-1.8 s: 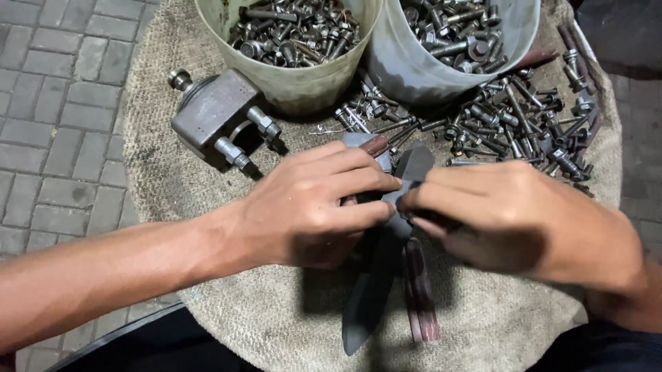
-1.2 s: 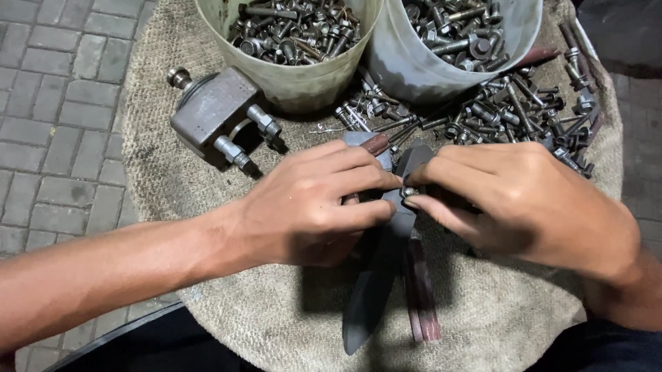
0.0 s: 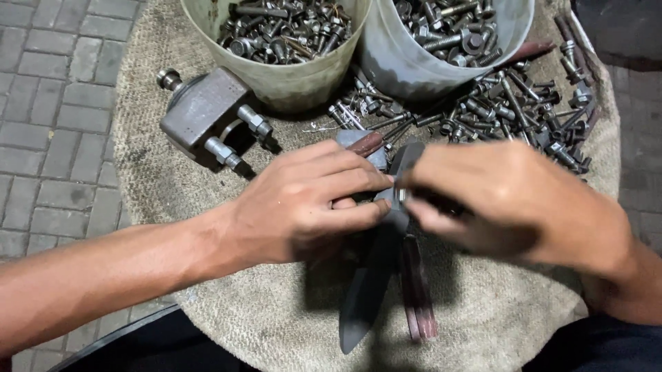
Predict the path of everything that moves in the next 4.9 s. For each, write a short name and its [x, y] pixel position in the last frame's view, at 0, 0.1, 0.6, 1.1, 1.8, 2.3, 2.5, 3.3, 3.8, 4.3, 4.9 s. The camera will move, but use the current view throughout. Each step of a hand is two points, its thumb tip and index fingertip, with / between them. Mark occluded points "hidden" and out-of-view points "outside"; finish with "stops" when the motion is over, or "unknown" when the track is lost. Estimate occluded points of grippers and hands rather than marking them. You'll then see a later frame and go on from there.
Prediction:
left hand: [377, 208]/[381, 207] [378, 211]/[383, 211] [377, 219]/[385, 207] [375, 208]/[382, 210] [377, 213]/[381, 211] [374, 213]/[374, 213] [373, 207]/[369, 215] [368, 209]/[371, 216] [366, 208]/[372, 217] [372, 210]/[368, 216] [381, 225]/[378, 213]
right hand: [413, 203]/[412, 198] [410, 197]/[411, 187] [407, 192]/[418, 183] [413, 197]/[413, 184] [410, 211]/[418, 206] [404, 214]/[423, 210] [413, 199]/[409, 206] [408, 206]/[411, 213] [412, 206]/[415, 203] [407, 212]/[408, 212] [406, 197]/[418, 184]

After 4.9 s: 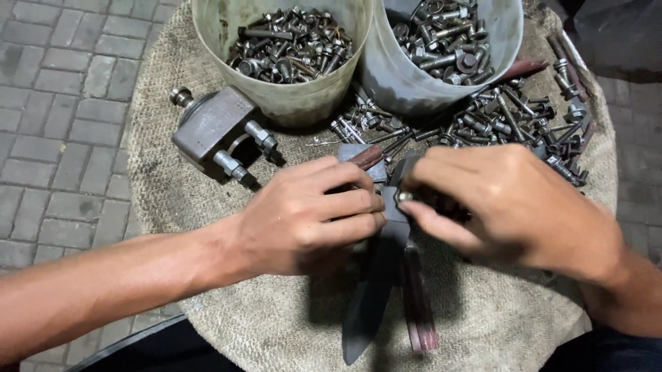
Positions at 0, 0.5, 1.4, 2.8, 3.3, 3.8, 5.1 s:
right hand: [404, 207]/[416, 195] [408, 217]/[391, 199] [411, 210]/[401, 203] [407, 208]/[400, 196] [407, 207]/[404, 195] [410, 215]/[410, 203] [415, 195]/[421, 190]

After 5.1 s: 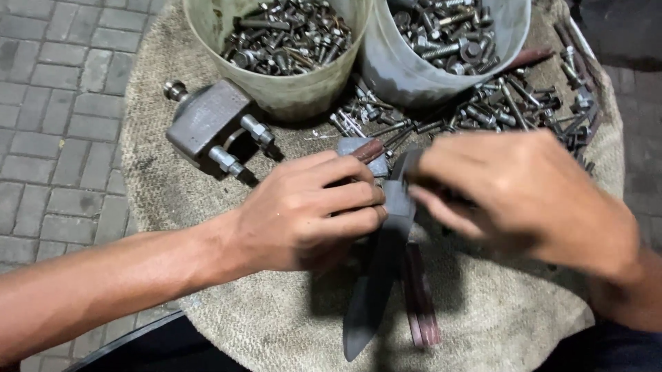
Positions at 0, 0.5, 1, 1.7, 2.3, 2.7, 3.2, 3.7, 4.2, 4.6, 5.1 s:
small steel bolt: hidden [402, 192] [400, 207] [403, 192] [401, 206] [397, 203] [408, 187] [403, 190] [400, 209] [403, 201] [404, 216]
right hand: [416, 190]/[423, 185] [410, 199]/[417, 196] [406, 211]/[408, 203] [409, 200]/[411, 195] [409, 208]/[404, 198] [400, 214]/[417, 200] [413, 194]/[420, 182] [407, 198]/[422, 188] [406, 213]/[417, 210] [412, 206]/[411, 199] [409, 222]/[419, 222]

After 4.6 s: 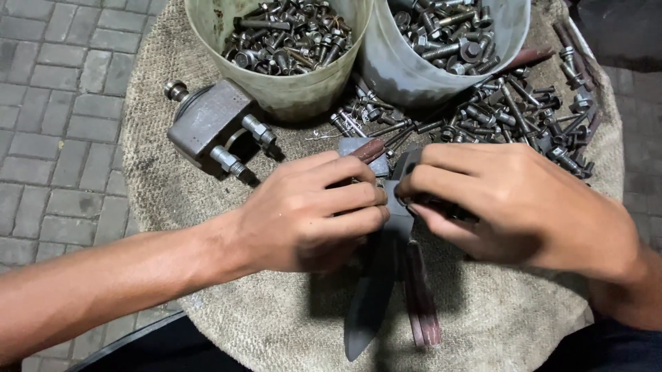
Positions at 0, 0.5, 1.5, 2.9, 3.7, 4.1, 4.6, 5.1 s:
small steel bolt: [404, 200] [405, 215] [409, 197] [411, 200] [407, 231] [409, 214] [413, 213] [408, 238]
left hand: [375, 219]/[375, 220] [372, 215]/[379, 216] [381, 215]/[391, 183] [400, 258]/[387, 199] [389, 255]/[380, 221] [397, 277]/[382, 223] [342, 364]/[384, 236] [358, 238]/[377, 230]
right hand: [414, 205]/[413, 198] [411, 221]/[421, 221] [414, 206]/[419, 193] [415, 207]/[424, 200] [417, 228]/[419, 236] [418, 214]/[411, 225] [415, 217]/[416, 217] [410, 245]/[417, 239]

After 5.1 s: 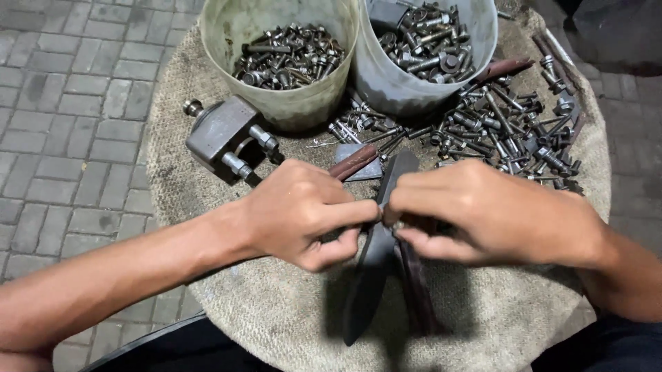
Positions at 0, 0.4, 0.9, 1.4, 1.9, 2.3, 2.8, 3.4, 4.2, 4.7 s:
dark gray knife blade: [374, 248] [378, 246] [379, 245] [376, 245] [374, 245] [375, 244] [373, 244] [357, 247] [368, 239] [372, 241]
small steel bolt: [396, 226] hidden hidden hidden [394, 228] [395, 200] [404, 216] [390, 220] [388, 183] [395, 183]
left hand: [352, 228]/[368, 221] [359, 217]/[371, 219] [357, 220]/[364, 222] [355, 222]/[360, 222] [347, 228]/[366, 223] [350, 226]/[371, 221] [354, 223]/[361, 226] [340, 209]/[357, 221] [344, 200]/[369, 200] [348, 197]/[375, 199]
right hand: [398, 232]/[404, 227] [403, 210]/[404, 208] [405, 210]/[404, 213] [397, 227]/[403, 225] [393, 234]/[398, 232] [399, 207]/[401, 198] [406, 223]/[414, 209] [387, 226]/[394, 218] [387, 194]/[391, 176] [394, 195]/[395, 179]

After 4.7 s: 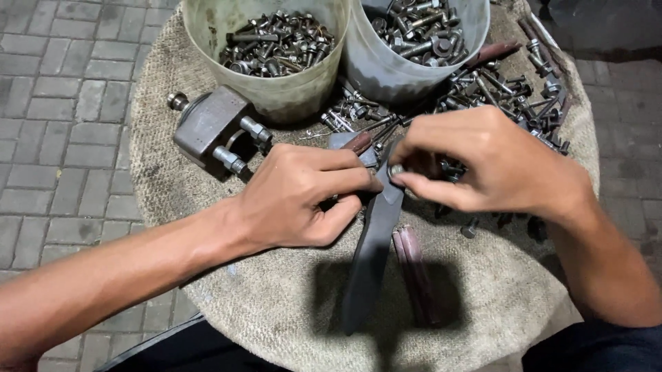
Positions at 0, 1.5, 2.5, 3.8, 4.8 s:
small steel bolt: [397, 170] [393, 190] [399, 177] [397, 175] [396, 195]
right hand: [397, 183]/[397, 167] [394, 201]/[400, 190] [403, 189]/[409, 170] [397, 190]/[396, 172] [398, 206]/[396, 189]

